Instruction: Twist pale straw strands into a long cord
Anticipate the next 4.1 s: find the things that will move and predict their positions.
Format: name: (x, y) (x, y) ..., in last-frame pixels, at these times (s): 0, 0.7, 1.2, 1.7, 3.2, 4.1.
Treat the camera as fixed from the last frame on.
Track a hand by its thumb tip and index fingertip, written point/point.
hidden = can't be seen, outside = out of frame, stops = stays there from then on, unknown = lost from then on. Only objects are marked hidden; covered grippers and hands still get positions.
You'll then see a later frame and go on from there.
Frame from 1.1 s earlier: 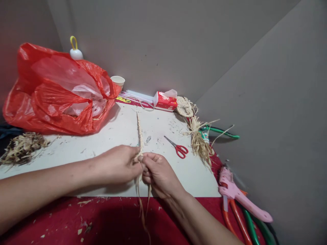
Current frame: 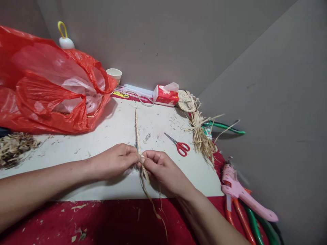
left hand: (138, 157)/(136, 168) (140, 160)/(134, 171) (141, 162)/(136, 174) (144, 162)/(141, 170) (139, 173)/(141, 177) (142, 163)/(140, 172)
right hand: (139, 158)/(141, 167) (144, 163)/(147, 176) (137, 168)/(134, 181) (152, 205)/(154, 208) (135, 160)/(145, 178) (138, 165)/(140, 174)

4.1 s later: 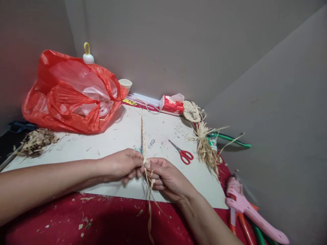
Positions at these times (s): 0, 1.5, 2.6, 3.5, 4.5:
left hand: (147, 163)/(145, 171) (146, 164)/(142, 173) (150, 164)/(144, 170) (144, 170)/(143, 181) (136, 160)/(139, 157)
right hand: (143, 164)/(145, 173) (143, 168)/(142, 181) (152, 161)/(150, 166) (145, 169)/(145, 178) (140, 167)/(139, 175)

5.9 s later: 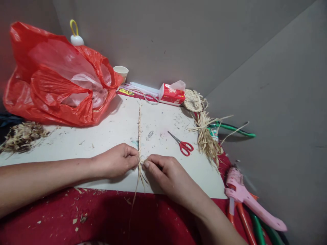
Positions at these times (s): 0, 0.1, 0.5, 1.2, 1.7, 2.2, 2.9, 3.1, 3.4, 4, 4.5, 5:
braided straw cord: (139, 142) (140, 142) (142, 141) (140, 144) (138, 144) (136, 142) (135, 145) (136, 146) (136, 144) (139, 144) (141, 151) (140, 172)
left hand: (140, 161)/(132, 168) (140, 162)/(132, 168) (144, 162)/(138, 173) (144, 160)/(140, 168) (145, 165)/(136, 168) (137, 164)/(139, 176) (136, 177)/(139, 179) (135, 183)/(139, 182) (134, 161)/(134, 169) (137, 163)/(135, 173) (157, 122)/(157, 127) (226, 117)/(221, 113)
right hand: (146, 163)/(153, 176) (145, 163)/(154, 176) (140, 173)/(141, 183) (177, 168)/(173, 176) (138, 166)/(147, 176) (134, 159)/(139, 176) (131, 163)/(143, 179) (132, 164)/(137, 174) (135, 163)/(134, 172) (139, 163)/(138, 174) (137, 164)/(139, 175) (138, 168)/(138, 175)

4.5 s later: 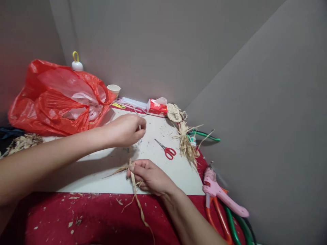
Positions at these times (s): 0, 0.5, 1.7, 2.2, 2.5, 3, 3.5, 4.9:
braided straw cord: (131, 155) (131, 174) (138, 149) (136, 153) (135, 155) (133, 159) (134, 153) (128, 149)
single pale straw strand: (204, 139) (204, 139) (204, 139) (204, 139) (203, 142) (213, 151) (144, 172) (117, 190)
bundle of pale straw: (187, 143) (187, 143) (180, 134) (182, 128) (180, 134) stops
left hand: (142, 132)/(143, 135) (196, 127)/(193, 124) (214, 109)/(209, 108) (206, 114)/(206, 110) (216, 127)/(211, 127) (225, 125)/(227, 128) (170, 133)/(172, 140) (128, 167)/(127, 169)
right hand: (128, 166)/(129, 176) (129, 170)/(129, 177) (134, 172)/(126, 176) (136, 173)/(130, 179) (134, 172)/(130, 177) (132, 171)/(129, 178) (129, 168)/(129, 177) (130, 164)/(131, 173)

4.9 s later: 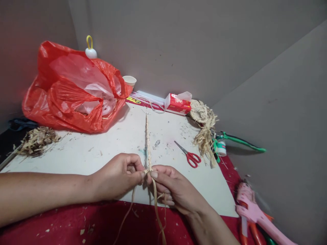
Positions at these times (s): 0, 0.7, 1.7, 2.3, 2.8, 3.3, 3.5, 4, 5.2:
single pale straw strand: (132, 199) (140, 203) (118, 207) (121, 203) (126, 206) (130, 209) (129, 213) (129, 225) (121, 223)
left hand: (148, 176)/(146, 178) (148, 177)/(146, 176) (152, 172)/(147, 176) (150, 172)/(145, 176) (154, 174)/(147, 176) (151, 175)/(150, 179) (152, 177)/(150, 179) (158, 175)/(154, 178) (153, 173)/(150, 179)
right hand: (150, 172)/(150, 183) (150, 171)/(151, 184) (151, 172)/(149, 185) (149, 172)/(148, 186) (151, 177)/(158, 191) (150, 177)/(148, 191) (148, 181)/(148, 198) (153, 188)/(151, 190) (151, 175)/(154, 186)

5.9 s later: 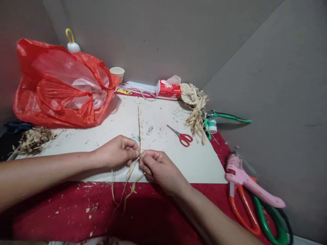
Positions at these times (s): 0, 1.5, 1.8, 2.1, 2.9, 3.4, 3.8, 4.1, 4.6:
left hand: (142, 155)/(140, 160) (142, 165)/(145, 153) (142, 168)/(146, 156) (140, 152)/(142, 156) (145, 155)/(140, 164) (144, 157)/(140, 167) (148, 157)/(140, 168) (149, 161)/(145, 171) (146, 162)/(142, 171)
right hand: (139, 156)/(144, 167) (143, 154)/(150, 168) (143, 155)/(149, 169) (143, 154)/(145, 165) (145, 156)/(148, 166) (147, 159)/(149, 170) (140, 162)/(136, 179) (137, 171)/(138, 188) (140, 155)/(144, 174)

